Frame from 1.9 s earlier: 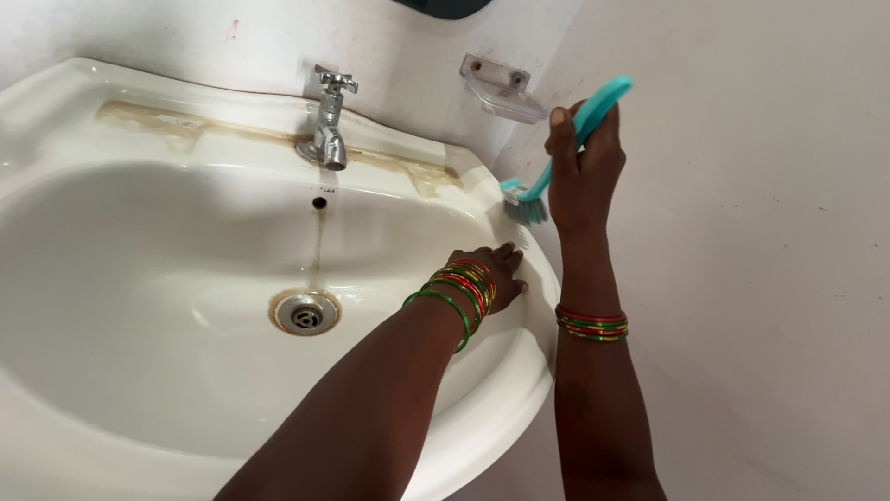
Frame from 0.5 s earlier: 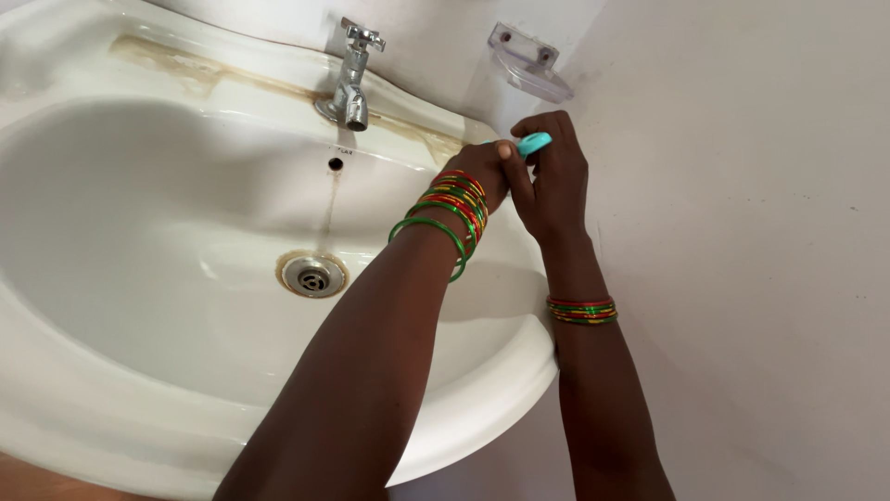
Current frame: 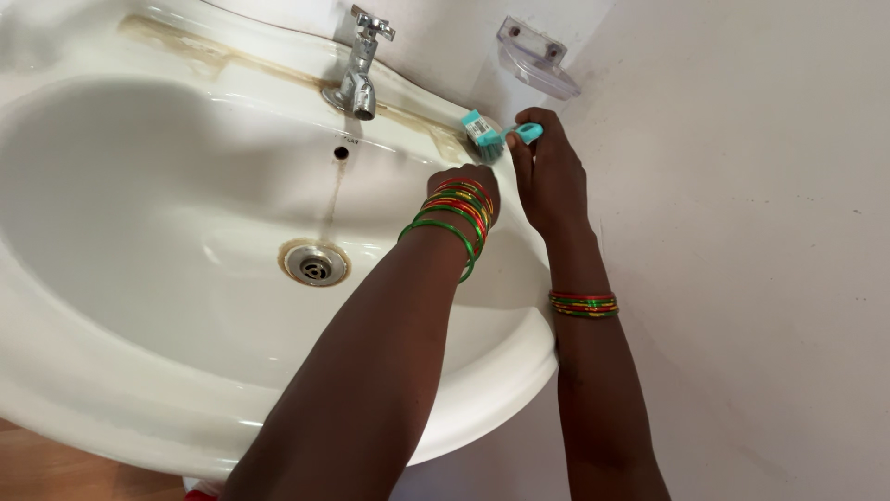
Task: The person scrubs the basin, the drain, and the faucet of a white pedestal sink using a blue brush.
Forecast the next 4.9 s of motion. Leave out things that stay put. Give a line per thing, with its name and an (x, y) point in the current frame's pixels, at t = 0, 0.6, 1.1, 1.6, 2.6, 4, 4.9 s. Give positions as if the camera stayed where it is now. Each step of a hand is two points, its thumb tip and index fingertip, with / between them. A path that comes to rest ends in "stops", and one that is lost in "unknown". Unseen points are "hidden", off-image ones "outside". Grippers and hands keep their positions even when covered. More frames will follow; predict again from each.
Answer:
turquoise scrub brush: (503, 136) (525, 142) (515, 144) (498, 147) (529, 148) (512, 151) (503, 147)
left hand: (485, 208)/(476, 197) (450, 253)/(456, 208) (438, 256)/(441, 219) (434, 259)/(437, 231) unknown
right hand: (514, 135)/(525, 121) (538, 133)/(548, 123) (535, 142)/(543, 135) (528, 153)/(520, 145) (557, 136)/(550, 139) (528, 134)/(528, 146) (522, 136)/(522, 144)

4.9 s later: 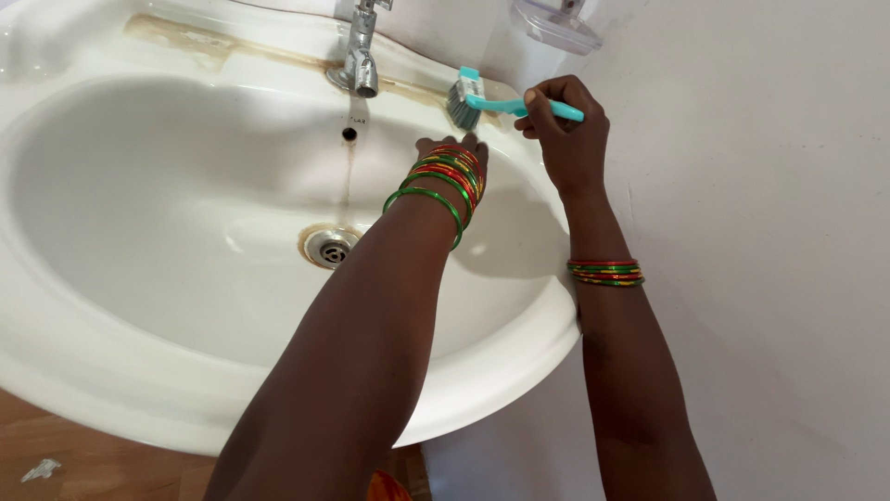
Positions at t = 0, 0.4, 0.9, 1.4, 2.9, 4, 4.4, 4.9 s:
turquoise scrub brush: (512, 107) (521, 104) (494, 95) (474, 94) (454, 45) (474, 60) (488, 64) (482, 70)
left hand: (452, 216)/(465, 164) (472, 214)/(492, 155) (422, 180)/(419, 137) (398, 182)/(396, 135) (406, 161)/(404, 125) (403, 167)/(403, 129) (417, 182)/(407, 144) (400, 186)/(404, 142)
right hand: (531, 91)/(533, 101) (534, 96)/(540, 99) (507, 104)/(512, 96) (488, 116)/(496, 102) (444, 46)/(462, 43) (489, 59)/(495, 56) (498, 57)/(504, 55) (485, 64)/(493, 61)

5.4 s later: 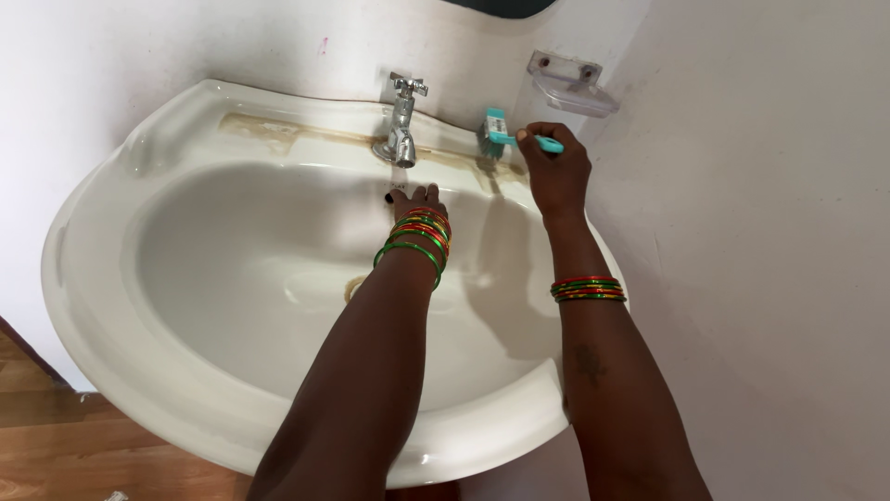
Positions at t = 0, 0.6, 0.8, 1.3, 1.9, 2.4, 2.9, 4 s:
turquoise scrub brush: (516, 141) (494, 137) (496, 139) (503, 139) (475, 136) (490, 142) (486, 144) (498, 147)
left hand: (435, 247)/(438, 204) (426, 248)/(431, 204) (430, 243)/(433, 208) (469, 228)/(459, 198) (465, 236)/(456, 205) (447, 233)/(441, 205) (448, 243)/(446, 205) (402, 219)/(398, 189)
right hand: (517, 135)/(523, 132) (496, 132)/(502, 131) (500, 135)/(507, 135) (509, 133)/(515, 130) (494, 135)/(496, 129) (494, 139)/(499, 132) (503, 136)/(506, 136) (518, 117)/(515, 129)

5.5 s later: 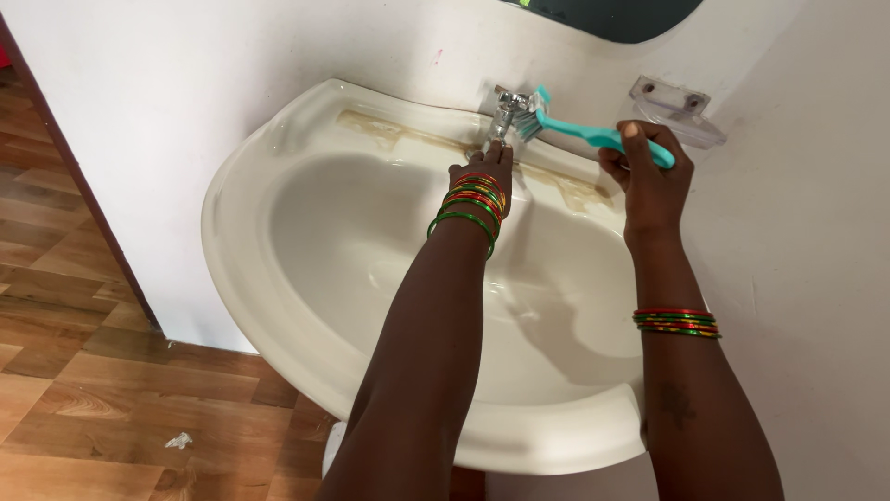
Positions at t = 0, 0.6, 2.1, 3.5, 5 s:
turquoise scrub brush: (594, 135) (573, 152) (566, 136) (565, 137) (572, 134)
right hand: (627, 126)/(617, 132) (600, 137)/(592, 142) (593, 165)/(586, 147) (592, 160)/(584, 143) (601, 156)/(592, 141)

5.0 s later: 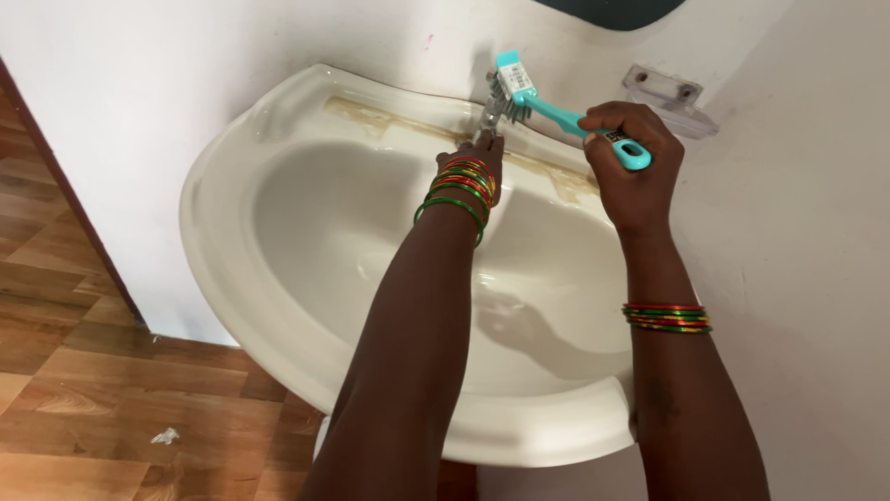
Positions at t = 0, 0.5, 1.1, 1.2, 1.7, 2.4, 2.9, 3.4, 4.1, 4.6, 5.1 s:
turquoise scrub brush: (567, 121) (598, 111) (606, 135) (585, 138) (575, 154) (571, 159) (585, 159) (595, 177) (494, 155) (491, 157) (497, 152)
left hand: (483, 186)/(495, 133) (482, 183)/(495, 133) (482, 180)/(493, 133) (482, 178)/(491, 134) (473, 180)/(486, 133) (459, 188)/(465, 149) (440, 199)/(433, 177) (440, 203)/(430, 167) (442, 200)/(432, 177) (451, 194)/(436, 177) (453, 177)/(441, 166)
right hand: (595, 144)/(587, 128) (621, 131)/(615, 115) (632, 132)/(625, 126) (623, 135)/(616, 130) (614, 138)/(602, 139) (604, 138)/(594, 147) (619, 135)/(608, 145) (641, 144)/(631, 156) (504, 169)/(507, 157) (493, 167)/(506, 160) (493, 168)/(505, 152)

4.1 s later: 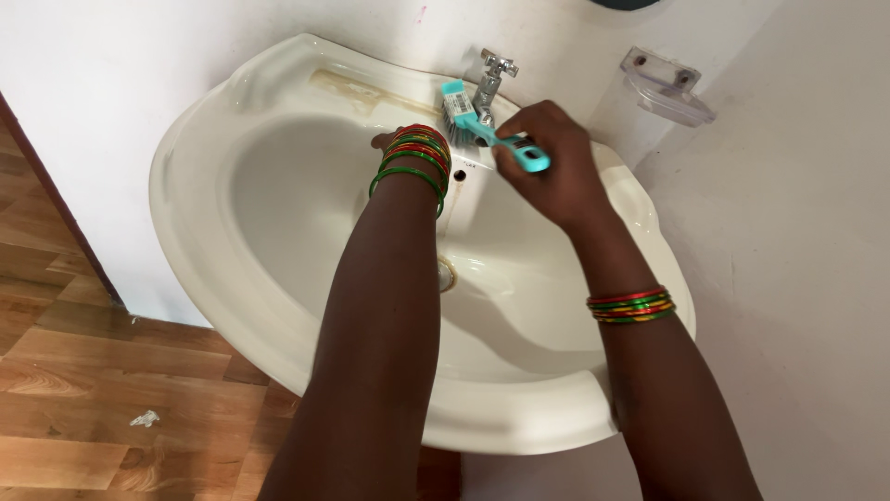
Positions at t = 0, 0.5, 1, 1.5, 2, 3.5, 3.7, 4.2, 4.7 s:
turquoise scrub brush: (489, 135) (486, 137) (493, 133) (477, 135) (442, 84) (475, 121) (472, 116) (475, 116) (496, 89)
left hand: (433, 183)/(423, 159) (443, 177)/(427, 159) (445, 159)/(433, 148) (470, 138)/(468, 125) (458, 145)/(460, 124) (481, 138)/(476, 118) (471, 143)/(469, 112) (455, 165)/(449, 151) (463, 176)/(455, 163)
right hand: (499, 150)/(504, 137) (489, 148)/(502, 140) (488, 149)/(501, 132) (493, 162)/(482, 125) (452, 171)/(445, 151) (487, 153)/(472, 100) (496, 124)/(478, 105) (504, 127)/(485, 105) (535, 109)/(519, 83)

